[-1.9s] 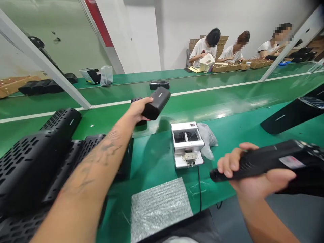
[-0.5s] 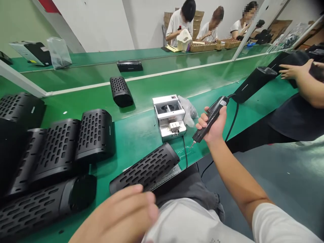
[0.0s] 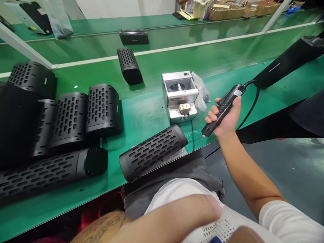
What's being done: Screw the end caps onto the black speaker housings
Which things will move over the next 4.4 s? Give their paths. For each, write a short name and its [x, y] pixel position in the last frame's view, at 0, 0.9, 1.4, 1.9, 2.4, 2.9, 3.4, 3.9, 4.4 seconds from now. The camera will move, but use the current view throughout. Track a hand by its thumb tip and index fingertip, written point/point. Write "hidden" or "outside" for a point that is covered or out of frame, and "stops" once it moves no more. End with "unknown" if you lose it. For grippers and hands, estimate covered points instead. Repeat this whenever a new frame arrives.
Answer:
black electric screwdriver: [223, 110] [211, 120] [229, 101] [204, 81] [248, 110] [224, 140] [216, 143] [217, 140] [201, 82]
right hand: [245, 91]/[218, 101] [221, 103]/[209, 109] [252, 85]/[222, 93] [212, 79]/[194, 84] unknown

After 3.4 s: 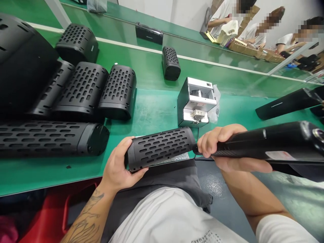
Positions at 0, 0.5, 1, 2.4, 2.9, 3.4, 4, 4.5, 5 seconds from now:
black electric screwdriver: [263, 144] [260, 142] [233, 94] [212, 159] [209, 162] [251, 91] [236, 100] [254, 106] hidden
left hand: [145, 163]/[130, 139] [144, 163]/[130, 140] [146, 163]/[130, 141] [151, 164]/[133, 142] [151, 165]/[132, 142] [148, 162]/[130, 140] stops
right hand: [268, 168]/[220, 142] [289, 165]/[227, 138] [246, 90]/[218, 93] [207, 201]/[175, 154] [210, 205]/[174, 158] [274, 92]/[232, 86] [251, 99]/[224, 94] [288, 109]/[234, 95] unknown

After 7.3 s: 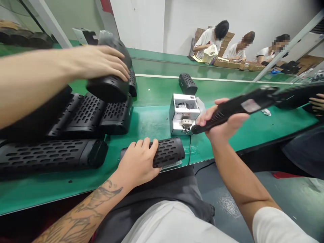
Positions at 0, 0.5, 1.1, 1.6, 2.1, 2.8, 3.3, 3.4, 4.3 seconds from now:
black electric screwdriver: [234, 109] [216, 136] [208, 146] [206, 144] [201, 104] [203, 143] [162, 145] [159, 152] hidden
black slotted speaker housing: [159, 153] [158, 151] [158, 152] [161, 151] [151, 150] [145, 157] [143, 157] [143, 156] [145, 158]
left hand: [156, 164]/[156, 145] [157, 164]/[153, 140] [159, 165]/[154, 141] [163, 166]/[155, 140] [154, 161]/[151, 138] [138, 172]/[124, 148] [140, 173]/[126, 149] [140, 172]/[126, 148] [140, 172]/[128, 151]
right hand: [248, 114]/[215, 106] [223, 151]/[194, 133] [220, 168]/[187, 146] [218, 160]/[188, 141] [206, 101]/[194, 103] [227, 161]/[183, 130] [160, 171]/[148, 152] [155, 180]/[146, 156] unknown

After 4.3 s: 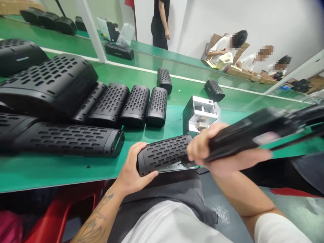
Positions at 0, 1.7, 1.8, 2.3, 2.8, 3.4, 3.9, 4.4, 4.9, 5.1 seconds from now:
black electric screwdriver: hidden [178, 157] [179, 158] [170, 170] [313, 132] [240, 129] [262, 121] [233, 109] stops
black slotted speaker housing: [166, 154] [152, 161] [152, 161] [151, 163] [163, 59] [160, 66] [162, 76] stops
black slotted speaker housing: [164, 80] [164, 80] [164, 80] [164, 80] [164, 80] [164, 80] [199, 64] [153, 145] [166, 155] [166, 154]
left hand: [154, 167]/[146, 144] [161, 171]/[151, 139] [161, 171]/[152, 139] [160, 170]/[154, 139] [150, 92]/[123, 77] [158, 79]/[148, 71] [190, 72]/[182, 76] [138, 157]/[151, 115] [144, 165]/[168, 154] [150, 164]/[155, 138]

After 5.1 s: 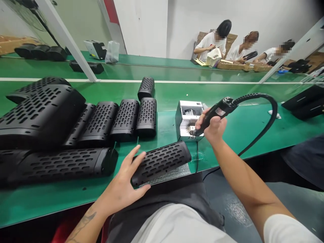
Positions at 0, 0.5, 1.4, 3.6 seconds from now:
black electric screwdriver: [214, 115] [242, 152] [216, 152] [187, 190]
left hand: [145, 178]/[145, 151] [149, 177]/[132, 150] [151, 179]/[131, 148] [147, 186]/[140, 162]
right hand: [215, 116]/[204, 115] [273, 175]/[221, 141] [218, 173]/[196, 153] [203, 230]/[173, 173]

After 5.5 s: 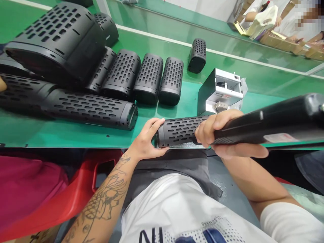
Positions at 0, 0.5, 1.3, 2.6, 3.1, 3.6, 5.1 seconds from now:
black electric screwdriver: [263, 126] [250, 133] [323, 87] [265, 141] [227, 142] outside [300, 119]
black slotted speaker housing: [182, 132] [183, 131] [187, 135] [180, 134] [174, 135] [179, 138] [182, 130]
left hand: [164, 145]/[165, 119] [164, 145]/[164, 118] [166, 145]/[167, 125] [172, 148]/[166, 122] [174, 150]/[168, 121] [174, 154]/[159, 135] [182, 142]/[179, 124]
right hand: [263, 155]/[212, 132] [259, 163]/[220, 133] outside/[296, 74] unknown

